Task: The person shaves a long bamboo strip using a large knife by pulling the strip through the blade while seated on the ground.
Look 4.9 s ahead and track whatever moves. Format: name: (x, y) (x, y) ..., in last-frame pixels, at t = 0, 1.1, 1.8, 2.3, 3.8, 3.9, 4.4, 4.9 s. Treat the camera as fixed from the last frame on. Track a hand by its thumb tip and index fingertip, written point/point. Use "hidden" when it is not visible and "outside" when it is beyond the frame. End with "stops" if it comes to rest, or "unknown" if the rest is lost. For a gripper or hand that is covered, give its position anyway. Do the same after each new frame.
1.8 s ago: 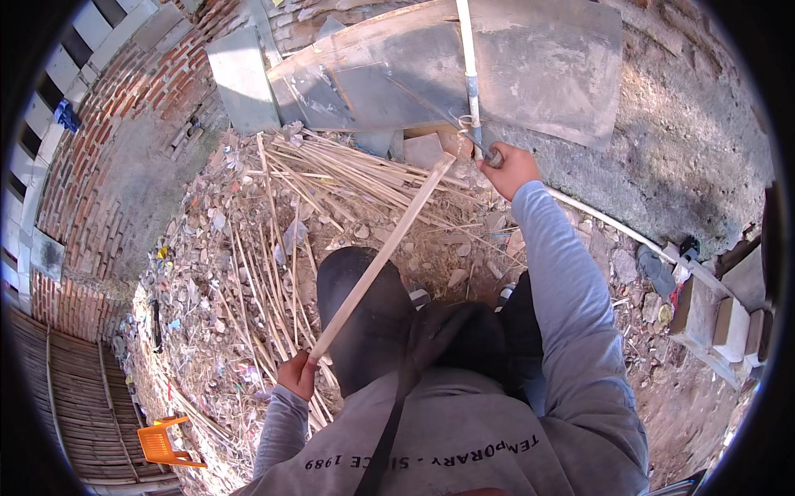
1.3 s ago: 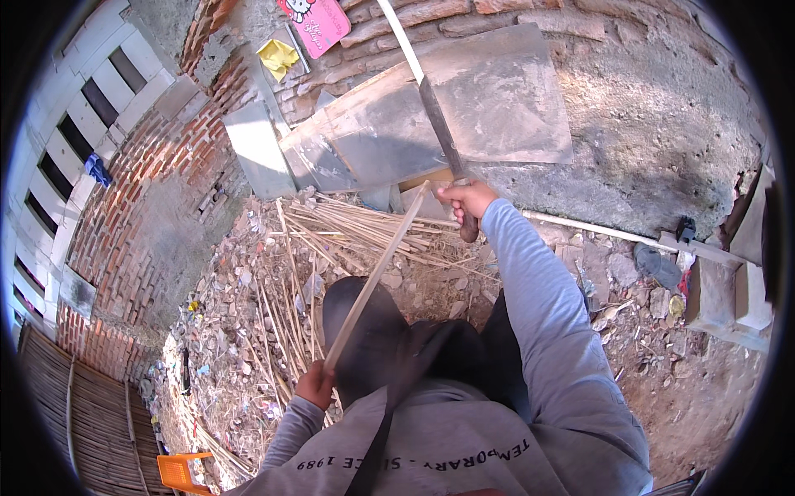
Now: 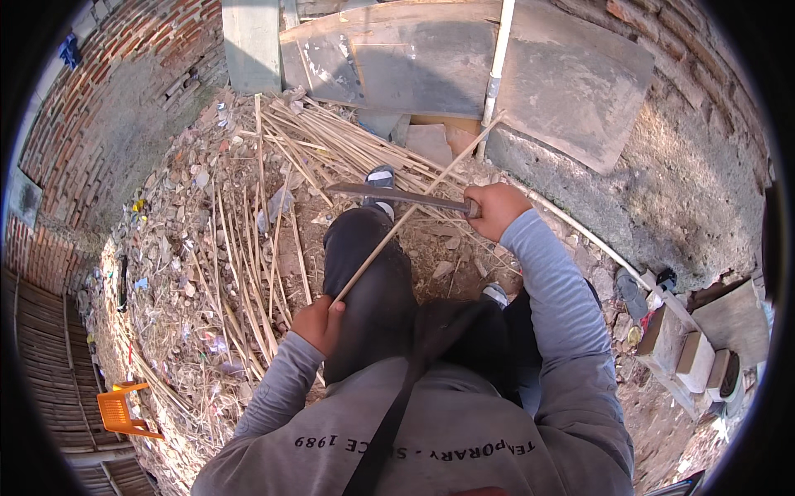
large knife: (407, 197) (461, 164) (434, 188) (446, 161) (397, 202) (402, 197) (431, 184) (446, 174)
right hand: (472, 219)/(476, 206) (482, 205)/(480, 194) (466, 218)/(468, 208) (476, 214)/(481, 204) (463, 223)/(458, 204) (466, 221)/(463, 203) (464, 213)/(466, 200) (474, 207)/(475, 192)

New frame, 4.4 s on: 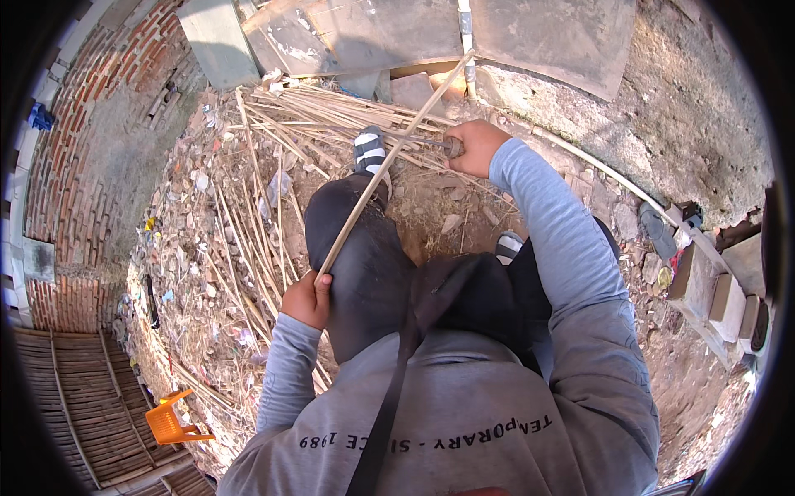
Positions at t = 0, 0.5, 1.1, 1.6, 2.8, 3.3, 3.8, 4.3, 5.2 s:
long bamboo strip: (389, 160) (391, 168) (384, 177) (391, 171) (392, 171) (390, 170) (380, 174) (387, 177) (389, 173)
large knife: (407, 138) (421, 123) (366, 175) (393, 139) (375, 145) (408, 125) (398, 137) (368, 157) (399, 138)

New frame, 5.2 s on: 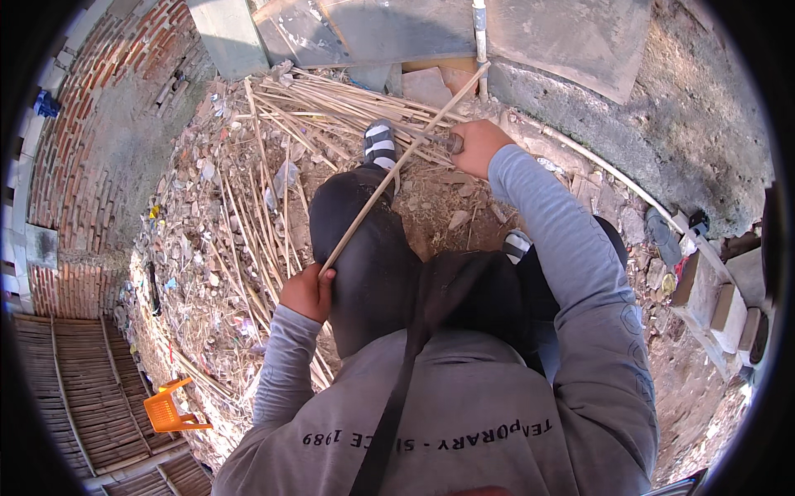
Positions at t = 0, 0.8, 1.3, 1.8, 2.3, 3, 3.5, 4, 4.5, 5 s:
large knife: (410, 131) (375, 150) (415, 121) (422, 116) (429, 97) (388, 134) (407, 120) (425, 113) stops
right hand: (461, 157)/(460, 145) (454, 162)/(452, 150) (461, 153)/(460, 141) (468, 147)/(468, 137) (478, 138)/(477, 129) (464, 152)/(460, 139) (469, 148)/(464, 136) (468, 147)/(465, 135) (468, 141)/(463, 132) (463, 147)/(463, 132)

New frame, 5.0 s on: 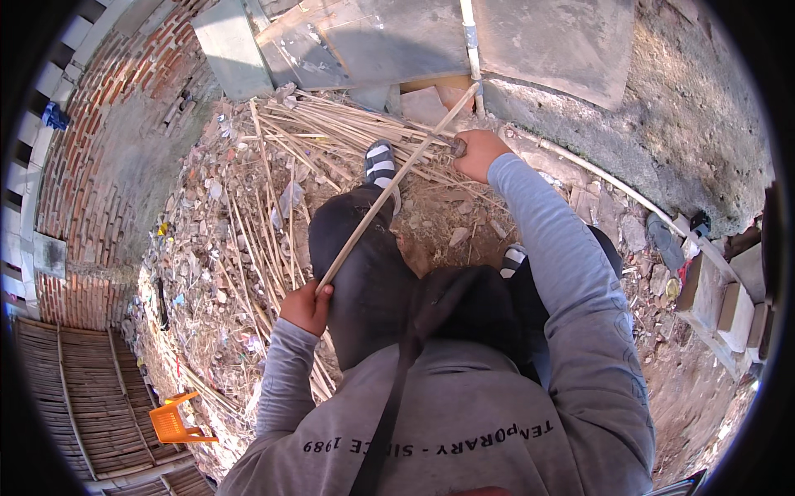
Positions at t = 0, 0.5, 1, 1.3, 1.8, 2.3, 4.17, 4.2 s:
large knife: (417, 130) (425, 128) (427, 126) (370, 168) (373, 149) (361, 182) (406, 143) (412, 145)
right hand: (455, 165)/(455, 151) (459, 159)/(458, 150) (461, 157)/(459, 149) (443, 176)/(439, 161) (439, 175)/(435, 157) (433, 192)/(432, 176) (463, 180)/(457, 170) (464, 180)/(459, 170)

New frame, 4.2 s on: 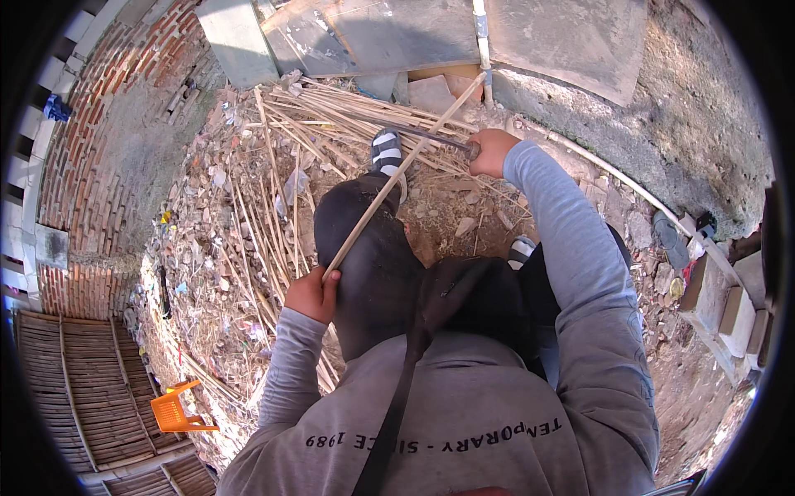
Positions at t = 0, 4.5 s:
long bamboo strip: (401, 170) (382, 192)
large knife: (419, 133) (378, 117)
right hand: (471, 169)/(466, 158) (421, 182)/(410, 164)

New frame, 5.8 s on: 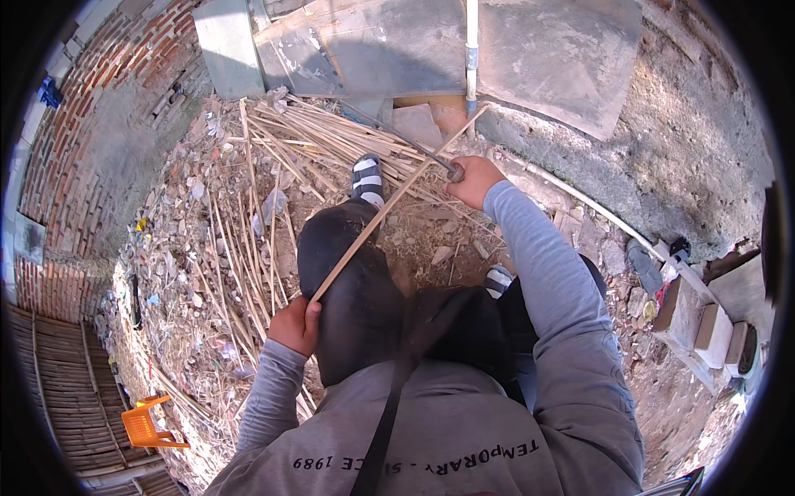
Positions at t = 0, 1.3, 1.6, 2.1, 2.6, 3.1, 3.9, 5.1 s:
large knife: (407, 141) (397, 167) (446, 148) (423, 142) (477, 135) (410, 152) (406, 153) (366, 193)
right hand: (444, 200)/(452, 189) (449, 197)/(451, 186) (468, 179)/(471, 171) (467, 182)/(470, 173) (485, 166)/(490, 157) (463, 178)/(478, 166) (456, 191)/(462, 180) (438, 211)/(440, 195)

